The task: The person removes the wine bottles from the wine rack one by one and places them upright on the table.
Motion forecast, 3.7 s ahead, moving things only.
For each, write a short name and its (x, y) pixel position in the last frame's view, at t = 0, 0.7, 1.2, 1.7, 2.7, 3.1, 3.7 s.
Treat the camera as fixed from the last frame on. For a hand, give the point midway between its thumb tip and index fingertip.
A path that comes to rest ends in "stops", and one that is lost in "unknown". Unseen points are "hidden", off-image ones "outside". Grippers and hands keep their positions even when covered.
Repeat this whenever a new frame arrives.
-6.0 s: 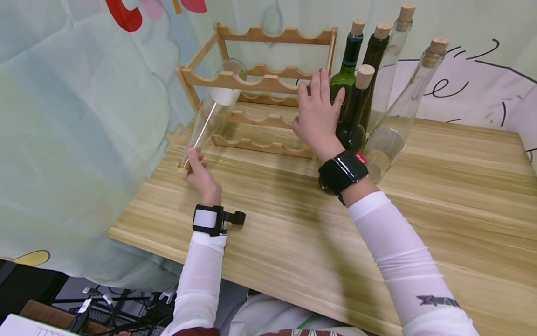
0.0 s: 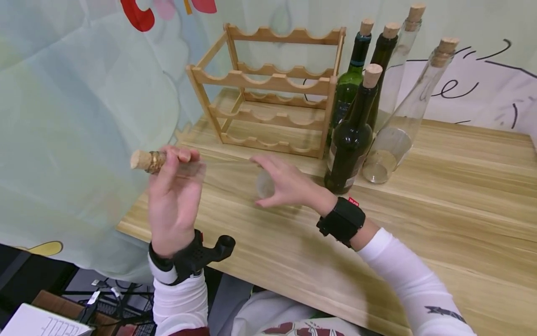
clear glass bottle with cork and white label: (225, 176) (237, 176) (260, 176) (281, 171) (322, 173) (333, 170) (345, 165)
left hand: (168, 157) (197, 153) (231, 146) (261, 152) (317, 142) (328, 138) (340, 133)
right hand: (243, 181) (254, 185) (268, 187) (282, 190) (308, 190) (314, 190) (324, 185)

